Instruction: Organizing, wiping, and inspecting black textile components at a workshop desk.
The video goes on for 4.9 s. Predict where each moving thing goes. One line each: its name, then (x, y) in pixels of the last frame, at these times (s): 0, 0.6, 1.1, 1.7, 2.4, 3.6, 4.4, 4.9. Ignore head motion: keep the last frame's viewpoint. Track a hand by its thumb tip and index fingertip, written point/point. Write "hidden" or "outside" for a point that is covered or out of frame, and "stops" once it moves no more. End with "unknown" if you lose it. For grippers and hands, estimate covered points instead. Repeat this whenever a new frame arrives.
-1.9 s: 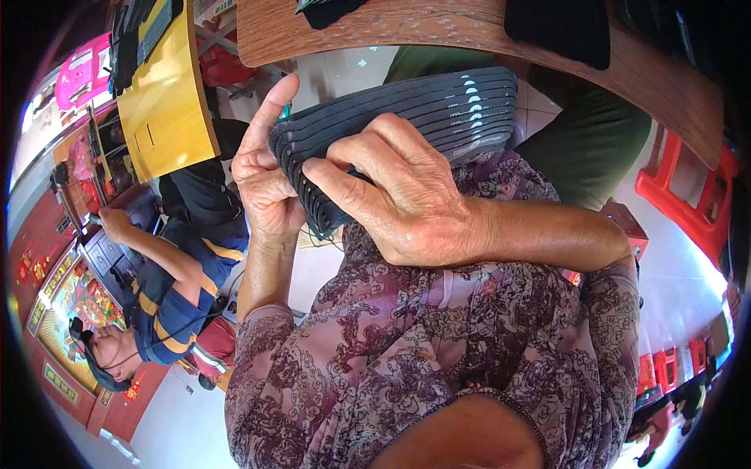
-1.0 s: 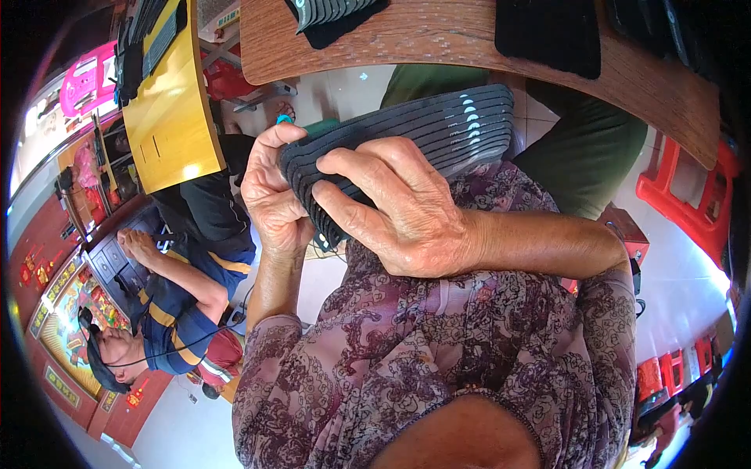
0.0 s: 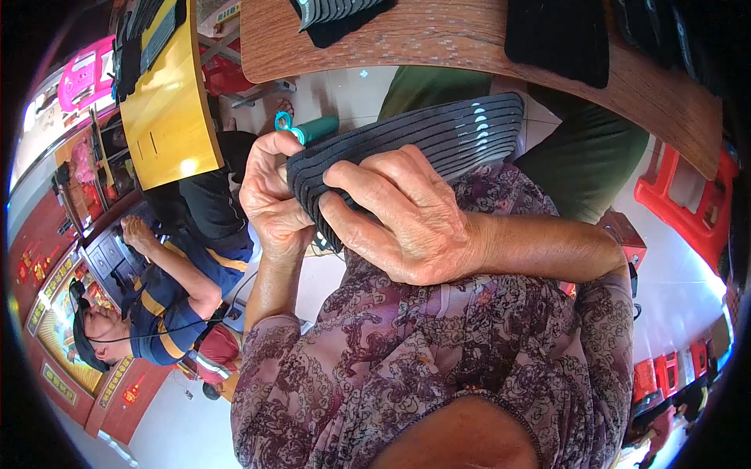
grey cable-tie sheet with two exposed logos: hidden hidden (301, 151) (311, 143) (354, 160) (416, 126) (385, 144) (360, 133)
grey overlapping cable-tie sheet: (401, 141) (396, 137) (398, 130) (407, 135) (428, 131) (466, 112) (407, 176) (446, 122)
left hand: (339, 205)/(294, 142) (322, 224)/(272, 187) (319, 214)/(283, 164) (321, 201)/(294, 170) (351, 189)/(320, 146) (408, 152)/(398, 130) (393, 132)/(396, 122) (345, 86)/(337, 90)
right hand: (367, 234)/(340, 204) (370, 247)/(344, 201) (366, 246)/(343, 200) (367, 227)/(344, 196) (358, 197)/(395, 185) (409, 159)/(426, 156) (398, 138)/(392, 160) (359, 143)/(384, 148)

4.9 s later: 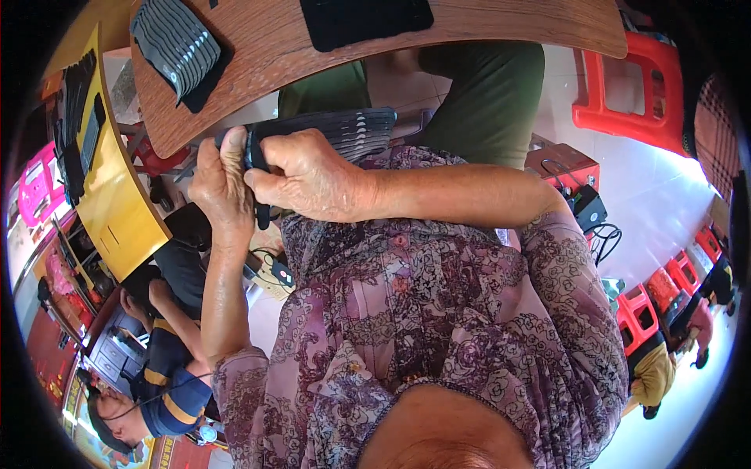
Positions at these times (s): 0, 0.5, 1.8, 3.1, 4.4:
grey cable-tie sheet with two exposed logos: (258, 170) (285, 169) hidden hidden hidden
grey overlapping cable-tie sheet: (329, 130) (369, 168) (534, 140) (498, 127) (488, 121)
right hand: (254, 179)/(278, 175) (410, 159)/(424, 179) (573, 134)/(564, 132) (554, 120)/(533, 108) (539, 109)/(523, 105)

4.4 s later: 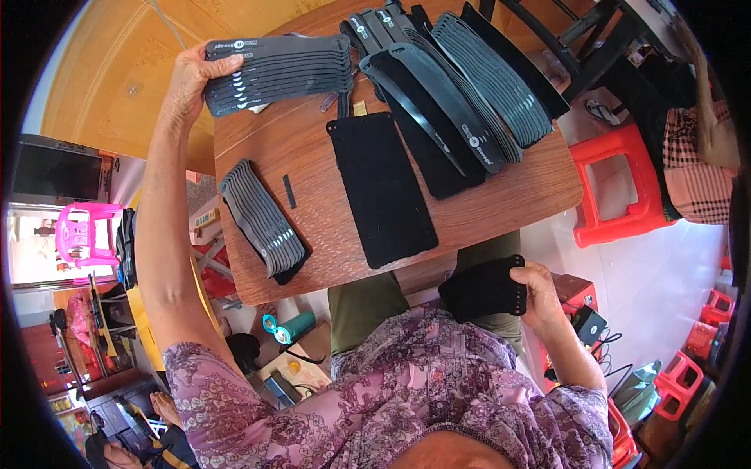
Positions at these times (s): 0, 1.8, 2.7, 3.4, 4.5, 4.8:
grey cable-tie sheet with two exposed logos: (279, 70) (291, 119) stops
grey overlapping cable-tie sheet: (482, 290) (467, 293) (444, 271) (494, 298) (472, 177) (459, 185)
left hand: (240, 57)/(240, 46) (423, 309)/(421, 278) (409, 266)/(412, 273) (481, 314)/(463, 318) (353, 184)/(342, 190) (363, 188)/(350, 193)
right hand: (518, 271)/(507, 270) (477, 276)/(475, 272) (473, 267)/(472, 262) (510, 294)/(510, 279) (512, 175)/(505, 166) (499, 182)/(493, 175)

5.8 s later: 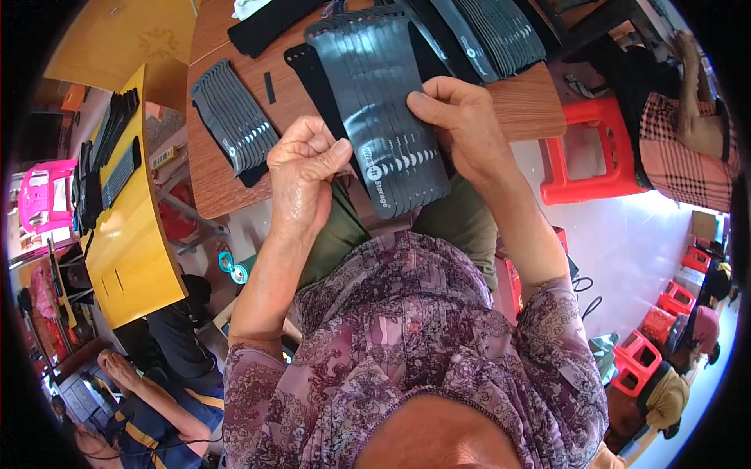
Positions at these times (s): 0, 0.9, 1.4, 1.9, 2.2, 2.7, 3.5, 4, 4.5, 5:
grey overlapping cable-tie sheet: (378, 111) (368, 91) (386, 104) (388, 121) (397, 120) (404, 110) (396, 111) (290, 127) (203, 120) (226, 112)
black rectangular fabric sheet: (319, 100) (435, 80) (426, 84) (400, 102) (413, 96) (416, 88) (407, 84) (337, 86) (261, 106) (268, 111)
left hand: (349, 142)/(331, 134) (305, 94)/(289, 60) (325, 121)/(300, 91) (337, 138)/(308, 103) (328, 138)/(302, 101) (337, 133)/(317, 107) (341, 130)/(322, 104) (240, 110)/(239, 89) (212, 61)/(213, 47) (216, 71)/(214, 59)
right hand: (412, 100)/(414, 108) (422, 97)/(436, 61) (455, 126)/(486, 68) (458, 139)/(482, 91) (456, 133)/(481, 87) (453, 129)/(478, 85) (475, 115)/(494, 94) (410, 129)/(414, 118) (266, 130)/(277, 141) (277, 145)/(289, 164)

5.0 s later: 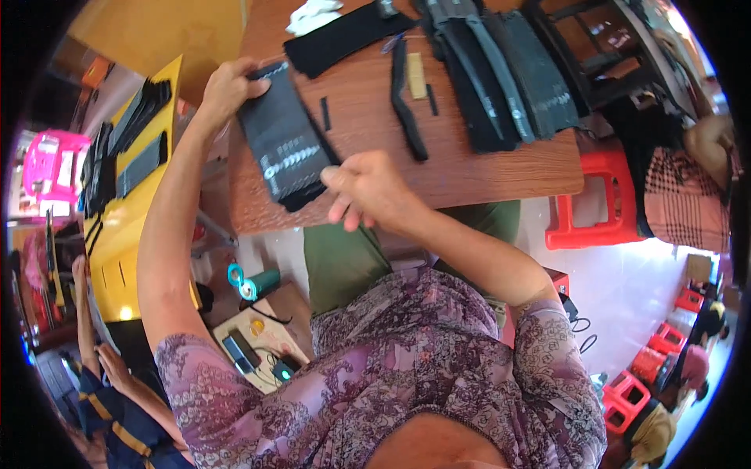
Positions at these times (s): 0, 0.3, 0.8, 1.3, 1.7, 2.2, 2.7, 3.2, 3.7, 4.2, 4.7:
grey cable-tie sheet with two exposed logos: (346, 39) (346, 39) (346, 39) (363, 31) (369, 20) (349, 2) outside (342, 7) outside outside (284, 5)
crumpled white cloth: (312, 15) (312, 15) (312, 15) (312, 15) (312, 15) (334, 16) (323, 17) (332, 45) (332, 45) (361, 9) (354, 18)
left hand: (263, 83)/(261, 70) (271, 63)/(260, 47) (366, 52)/(340, 19) (358, 58)/(350, 19) (352, 36)/(349, 33) outside outside outside outside outside outside
right hand: (328, 175)/(335, 195) (364, 184)/(368, 195) (424, 130)/(438, 124) (389, 15)/(393, 13) (396, 3)/(398, 1) (395, 7)/(402, 6) (392, 16)/(397, 14) (386, 10)/(393, 17) (377, 39)/(383, 37) (371, 13)/(373, 12) (345, 17)/(370, 4)

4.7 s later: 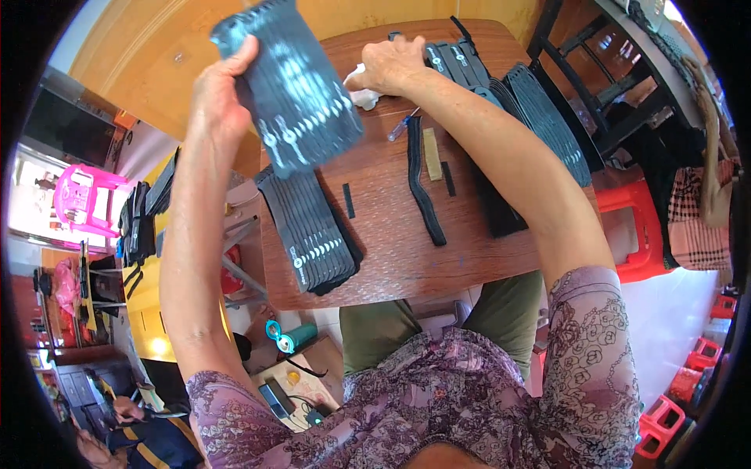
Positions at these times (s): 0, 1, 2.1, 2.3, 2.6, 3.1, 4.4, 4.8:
grey cable-tie sheet with two exposed logos: (291, 88) (376, 238) (406, 264) (404, 269) (402, 266) (397, 265) (401, 279) (402, 288)
left hand: (251, 37)/(260, 39) (344, 201)/(354, 196) (412, 289)/(416, 254) (423, 308)/(425, 266) (422, 308)/(424, 267) (411, 316)/(421, 265) (421, 313)/(427, 311) (429, 325)/(435, 315)
right hand: (354, 88)/(376, 69) (434, 290)/(431, 249) (459, 314)/(465, 281) (457, 317)/(459, 288) (456, 304)/(458, 271) (451, 321)/(456, 283) (457, 318)/(457, 304) (458, 334)/(465, 325)

